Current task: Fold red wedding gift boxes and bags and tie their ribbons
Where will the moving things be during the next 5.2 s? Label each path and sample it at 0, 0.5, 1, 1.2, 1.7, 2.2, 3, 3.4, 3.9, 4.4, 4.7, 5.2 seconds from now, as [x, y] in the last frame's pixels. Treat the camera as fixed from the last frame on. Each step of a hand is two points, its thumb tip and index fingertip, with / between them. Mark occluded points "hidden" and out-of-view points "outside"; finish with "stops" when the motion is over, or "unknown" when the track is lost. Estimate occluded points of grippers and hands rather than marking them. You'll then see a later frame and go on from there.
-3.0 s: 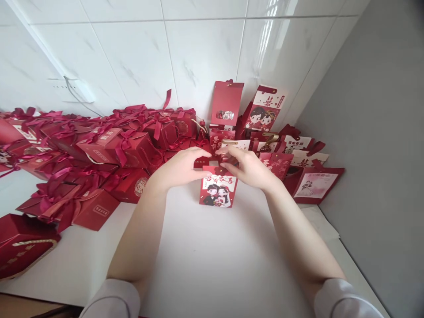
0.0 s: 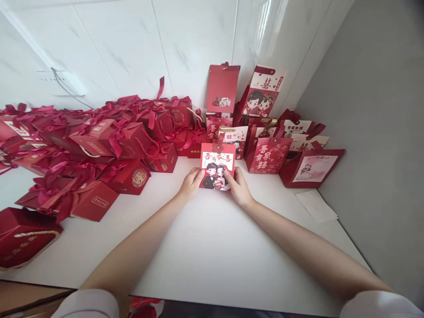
left hand: [204, 171]/[208, 173] [206, 175]/[213, 176] [198, 170]/[206, 170] [198, 171]/[207, 172] [201, 173]/[208, 169] [207, 176]/[209, 170] [195, 167]/[207, 176] [213, 192]/[206, 172] [214, 195]/[207, 164] [208, 182]/[213, 167] [212, 187]/[212, 164] [214, 188]/[207, 159]
right hand: [226, 170]/[228, 174] [231, 170]/[224, 172] [225, 178]/[218, 178] [226, 177]/[219, 177] [227, 175]/[222, 178] [227, 176]/[223, 179] [215, 192]/[216, 172] [217, 190]/[216, 176] [225, 186]/[229, 166] [221, 190]/[219, 171] [222, 190]/[219, 171] [225, 186]/[230, 195]

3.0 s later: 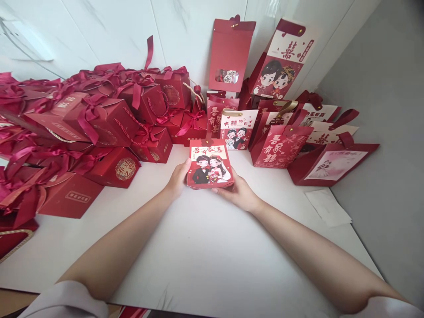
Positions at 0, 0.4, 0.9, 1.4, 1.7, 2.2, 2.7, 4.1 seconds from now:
red gift box with cartoon bride and groom: [209, 164] [217, 163] [219, 151] [210, 162] [210, 162] [212, 162] [213, 160] [202, 158]
left hand: [190, 159]/[205, 168] [211, 189]/[204, 165] [213, 192]/[205, 155] [205, 179]/[212, 158] [210, 183]/[211, 155] [212, 186]/[205, 149] [214, 193]/[204, 151] [187, 169]/[202, 155]
right hand: [214, 189]/[216, 165] [216, 188]/[216, 169] [225, 183]/[232, 159] [221, 187]/[219, 166] [222, 187]/[220, 165] [226, 183]/[231, 194] [223, 191]/[227, 196] [225, 174]/[223, 174]

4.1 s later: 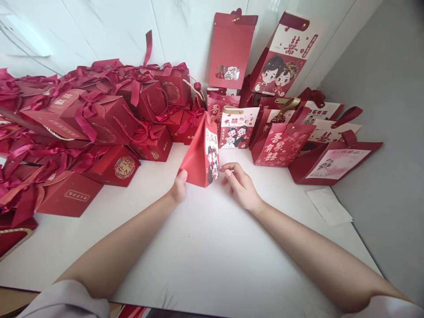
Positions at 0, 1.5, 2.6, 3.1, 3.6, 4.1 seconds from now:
red gift box with cartoon bride and groom: [202, 156] [213, 159] [207, 155] [215, 161] [212, 161] [212, 164]
left hand: [186, 167]/[202, 153] [193, 159]/[207, 157] [187, 154]/[203, 150] [204, 172]/[189, 144] [205, 171]/[190, 145] [203, 171]/[194, 146]
right hand: [226, 172]/[223, 173] [231, 169]/[223, 174] [218, 185]/[221, 159] [227, 172]/[223, 171] [224, 175]/[222, 164] [221, 181]/[243, 150]

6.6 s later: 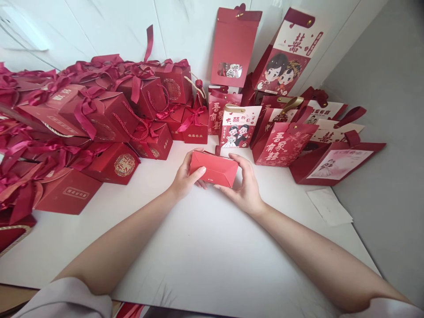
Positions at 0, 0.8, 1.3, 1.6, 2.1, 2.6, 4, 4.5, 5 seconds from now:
red gift box with cartoon bride and groom: [214, 169] [218, 170] [219, 171] [219, 171] [220, 171] [220, 171] [219, 162] [211, 161] [205, 160]
left hand: [206, 168]/[202, 150] [213, 186]/[203, 154] [214, 186]/[203, 154] [214, 187]/[203, 155] [214, 187]/[203, 154] [214, 187]/[203, 155] [192, 161]/[204, 151] [197, 164]/[207, 149] [191, 162]/[211, 155]
right hand: [215, 187]/[231, 156] [220, 188]/[247, 152] [218, 188]/[221, 170] [218, 188]/[224, 166] [218, 188]/[222, 167] [218, 188]/[223, 168] [219, 184]/[222, 170] [224, 184]/[233, 158] [221, 184]/[217, 163]

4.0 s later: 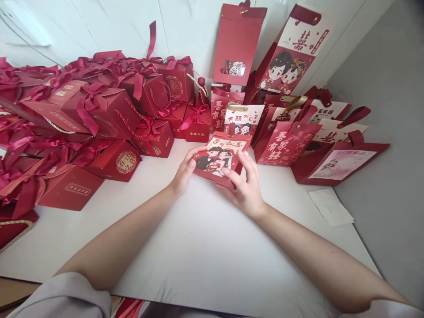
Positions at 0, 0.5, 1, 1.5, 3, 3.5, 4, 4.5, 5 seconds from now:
red gift box with cartoon bride and groom: [221, 160] [213, 160] [207, 158] [206, 155] [226, 178] stops
left hand: [194, 159]/[206, 149] [199, 162]/[208, 147] [193, 160]/[213, 154] [191, 156]/[210, 151] [217, 178]/[215, 164] [217, 176]/[216, 162] [218, 179]/[217, 165] stops
right hand: [221, 182]/[224, 168] [225, 182]/[235, 157] [222, 182]/[219, 162] [222, 181]/[214, 167] [257, 164]/[251, 162] [265, 163]/[256, 161] [257, 154]/[252, 148] [248, 153]/[237, 156] [236, 161]/[234, 168]

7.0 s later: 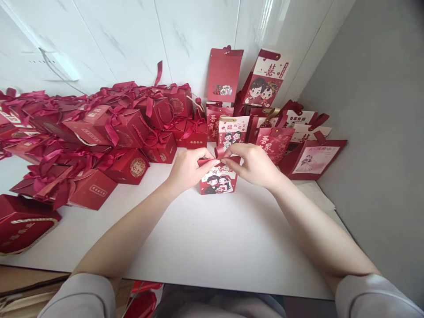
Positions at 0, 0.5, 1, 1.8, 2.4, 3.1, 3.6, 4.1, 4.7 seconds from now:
left hand: [218, 162]/[211, 165] [219, 166]/[220, 165] [218, 162]/[212, 166] [212, 177]/[194, 180] [215, 164]/[215, 166] [216, 165]/[213, 167] [212, 166]/[213, 168] [215, 165]/[215, 166] [218, 164]/[220, 166]
right hand: [226, 160]/[227, 161] [229, 159]/[217, 154] [235, 151]/[217, 146] [228, 168]/[230, 166] [226, 167]/[224, 167] [219, 166]/[224, 167] [220, 167]/[223, 166] [219, 168]/[222, 166] [221, 156]/[226, 160]

